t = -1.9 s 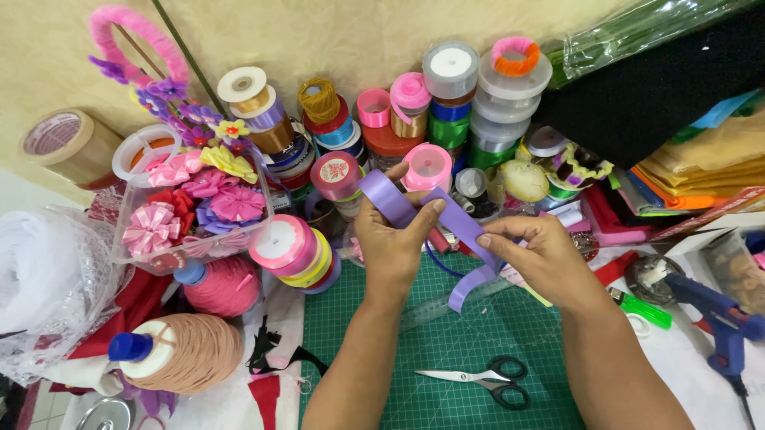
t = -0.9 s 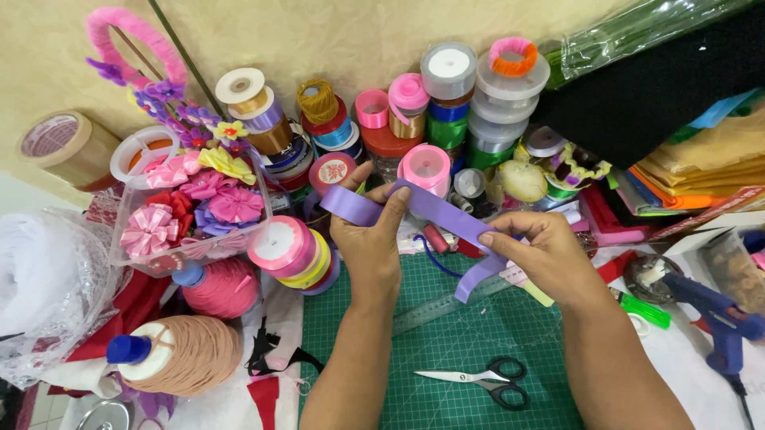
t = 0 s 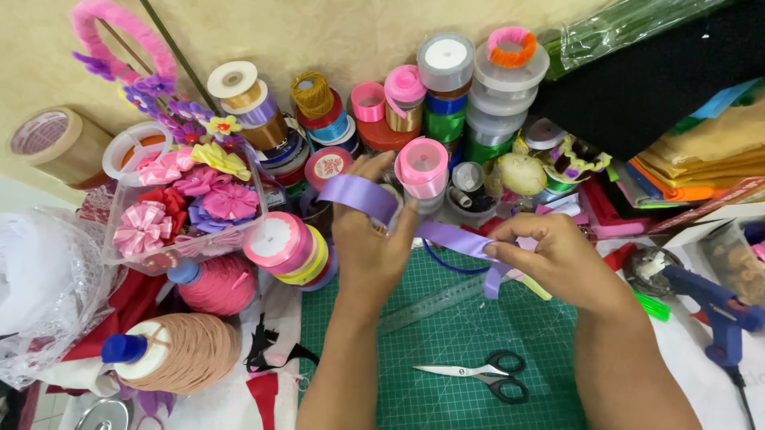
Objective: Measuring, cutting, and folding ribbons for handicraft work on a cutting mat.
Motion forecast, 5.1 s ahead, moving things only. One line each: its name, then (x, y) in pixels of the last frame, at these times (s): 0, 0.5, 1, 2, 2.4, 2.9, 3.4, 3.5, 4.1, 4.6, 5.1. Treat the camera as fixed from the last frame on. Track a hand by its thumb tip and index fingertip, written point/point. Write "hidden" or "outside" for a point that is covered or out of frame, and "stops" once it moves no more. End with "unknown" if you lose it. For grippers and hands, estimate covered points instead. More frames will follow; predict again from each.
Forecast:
black-handled scissors: (482, 373) (482, 373) (482, 373) (516, 345) (512, 333) (514, 328) (516, 327) (517, 330) (519, 334) (525, 328) (530, 371)
long purple satin ribbon: (460, 240) (483, 273) (473, 263) (493, 256) (495, 260) (501, 259) (503, 261) (505, 267) (521, 283) stops
stacked purple ribbon pieces: (359, 196) (458, 264) (450, 268) (460, 272) (464, 272) (467, 273) (471, 273) (472, 273) (473, 276) (475, 274) (449, 265)
left hand: (419, 205)/(395, 164) (487, 273)/(496, 227) (472, 252)/(469, 203) (479, 255)/(478, 198) (485, 262)/(486, 205) (488, 266)/(490, 207) (488, 267)/(491, 208) (488, 267)/(491, 208) (491, 271)/(495, 213) (491, 268)/(493, 213) (457, 254)/(451, 251)
right hand: (490, 252)/(483, 253) (489, 270)/(491, 274) (501, 371)/(498, 348) (520, 392)/(502, 370) (503, 369)/(498, 351) (507, 357)/(502, 349) (509, 358)/(510, 356) (510, 361)/(512, 360) (509, 363)/(511, 361) (516, 358)/(521, 358) (548, 367)/(542, 352)

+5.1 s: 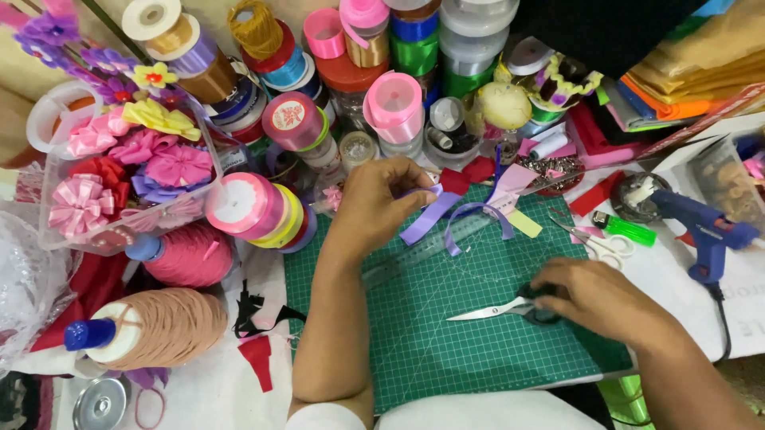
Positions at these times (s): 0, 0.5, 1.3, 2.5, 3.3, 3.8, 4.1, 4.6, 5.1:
long purple satin ribbon: (476, 210) (550, 228) (561, 233) stops
stacked purple ribbon pieces: (428, 209) (431, 207) (466, 155) (488, 177) (504, 176) stops
short purple ribbon strip: (427, 220) (424, 225) (433, 234) stops
left hand: (435, 196)/(428, 193) (441, 202)/(443, 169) (465, 181)/(445, 189) (487, 188)/(456, 112) (508, 184)/(457, 108) (506, 183)/(458, 108) (502, 181)/(455, 110) (506, 182)/(462, 116) (503, 187)/(509, 177)
right hand: (534, 300)/(529, 286) (577, 245)/(579, 236) (466, 161)/(472, 140) (487, 166)/(483, 158) (505, 154)/(503, 152) (500, 154)/(505, 144) (502, 151)/(514, 145) (503, 148)/(523, 142) (500, 141)/(521, 124)

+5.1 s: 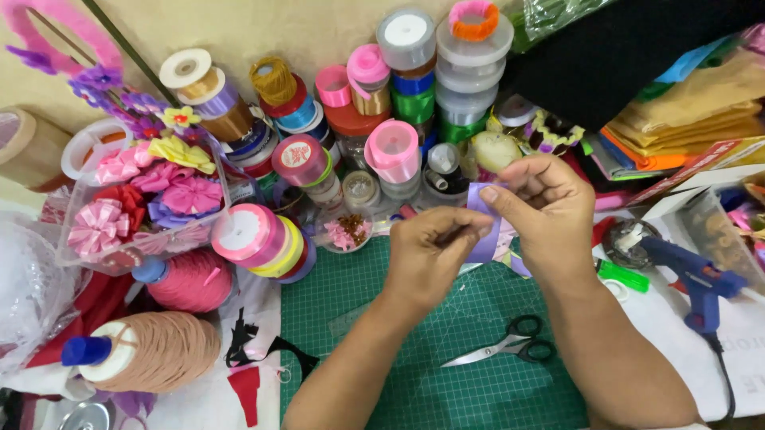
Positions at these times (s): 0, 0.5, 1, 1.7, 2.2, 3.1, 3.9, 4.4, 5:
clear plastic ruler: (454, 272) (434, 276) (481, 228) (529, 224) (537, 219) (554, 191) (564, 182) stops
stacked purple ribbon pieces: (484, 221) (382, 202) (392, 199) (404, 218) (416, 224) (454, 218) (493, 214) stops
left hand: (485, 228)/(490, 219) (384, 205)/(382, 197) (393, 207)/(382, 201) (409, 221)/(359, 143) (420, 231)/(378, 149) (460, 230)/(409, 147) (493, 228)/(444, 156) stops
right hand: (483, 186)/(502, 171) (407, 301)/(391, 284) (434, 212)/(425, 188) (494, 235)/(484, 194) (501, 232)/(491, 193) (498, 209)/(485, 189) (493, 192)/(500, 191) stops

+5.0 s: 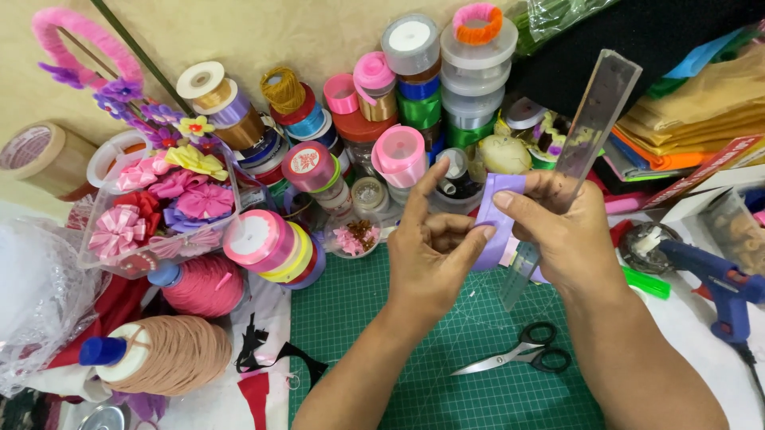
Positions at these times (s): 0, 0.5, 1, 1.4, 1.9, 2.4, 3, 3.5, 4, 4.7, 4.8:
clear plastic ruler: (568, 182) (568, 182) (566, 182) (547, 192) (531, 197) (539, 211) (466, 282) (502, 256) (514, 253) (543, 204) (543, 203)
stacked purple ribbon pieces: (497, 220) (497, 220) (496, 220) (482, 225) (459, 223) (401, 222) (248, 217) (295, 202) (420, 191) (473, 219) (473, 219)
short purple ribbon strip: hidden hidden hidden hidden hidden hidden (402, 283) (433, 236) (462, 293) (485, 214) (484, 216)
left hand: (492, 229)/(446, 160) (490, 229)/(443, 159) (490, 232)/(450, 162) (484, 228)/(439, 161) (460, 217)/(415, 154) (400, 207)/(355, 148) (244, 218)/(145, 187) (291, 197)/(201, 164) (422, 193)/(369, 148) (473, 222)/(428, 161) (472, 223)/(428, 161)
right hand: (498, 196)/(505, 196) (499, 193)/(510, 195) (497, 193)/(505, 193) (482, 205)/(487, 208) (496, 208)/(481, 194) (500, 221)/(497, 180) (406, 290)/(419, 288) (429, 251)/(440, 249) (476, 288)/(470, 291) (481, 215)/(498, 217) (480, 216)/(497, 217)

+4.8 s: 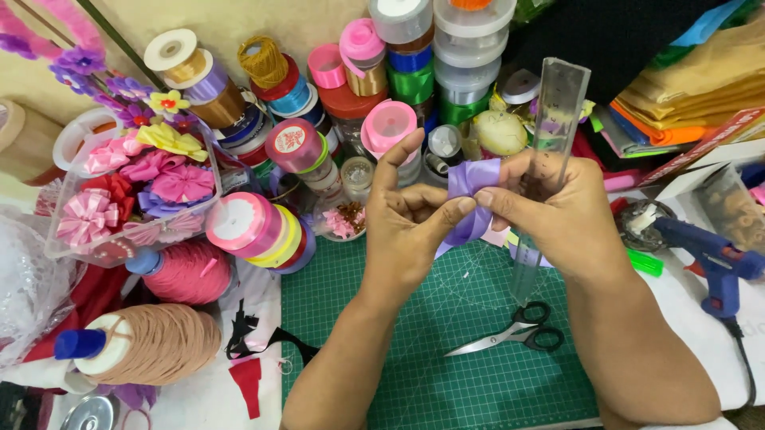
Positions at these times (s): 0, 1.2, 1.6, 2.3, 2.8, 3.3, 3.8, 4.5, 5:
clear plastic ruler: (544, 179) (539, 184) (539, 183) (542, 188) (547, 181) (539, 197) (558, 203) stops
stacked purple ribbon pieces: (470, 197) (471, 199) (473, 199) (474, 199) (483, 210) (434, 194) (430, 199) stops
short purple ribbon strip: (482, 193) (480, 194) (483, 194) (482, 197) (489, 211) (442, 193) (440, 198) stops
left hand: (469, 201)/(422, 136) (473, 201)/(429, 127) (475, 201)/(430, 126) (475, 204)/(427, 125) (487, 208)/(436, 132) (437, 192)/(371, 113) (430, 201)/(424, 169) (434, 206)/(434, 192) (435, 207)/(433, 192)
right hand: (477, 194)/(495, 194) (474, 196)/(482, 177) (472, 197)/(483, 182) (481, 198)/(496, 184) (487, 179)/(493, 182) (501, 214)/(479, 160) (464, 227)/(470, 163) (466, 226)/(473, 167) (468, 226)/(473, 169)

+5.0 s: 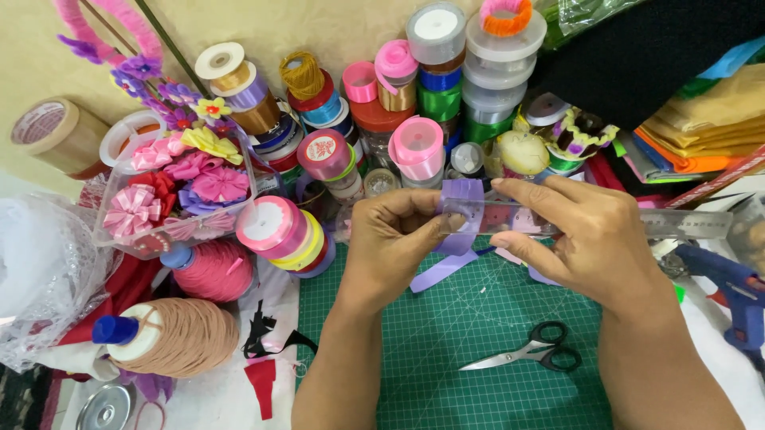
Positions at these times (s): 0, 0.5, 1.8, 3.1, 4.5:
clear plastic ruler: (586, 220) (560, 214) (566, 209) (478, 278) (500, 333)
stacked purple ribbon pieces: (460, 215) (487, 213) (498, 214) (328, 177) (485, 208)
short purple ribbon strip: (469, 215) (494, 213) (507, 214) (336, 174) (496, 209)
short purple ribbon strip: (442, 271) (442, 271) (442, 271) (411, 282) (526, 209)
left hand: (462, 219)/(461, 204) (487, 219)/(463, 166) (499, 220)/(458, 150) (330, 179)/(241, 136) (488, 210)/(442, 145)
right hand: (492, 239)/(500, 185) (501, 224)/(500, 202) (501, 205)/(501, 200) (415, 290)/(427, 295) (496, 214)/(512, 203)

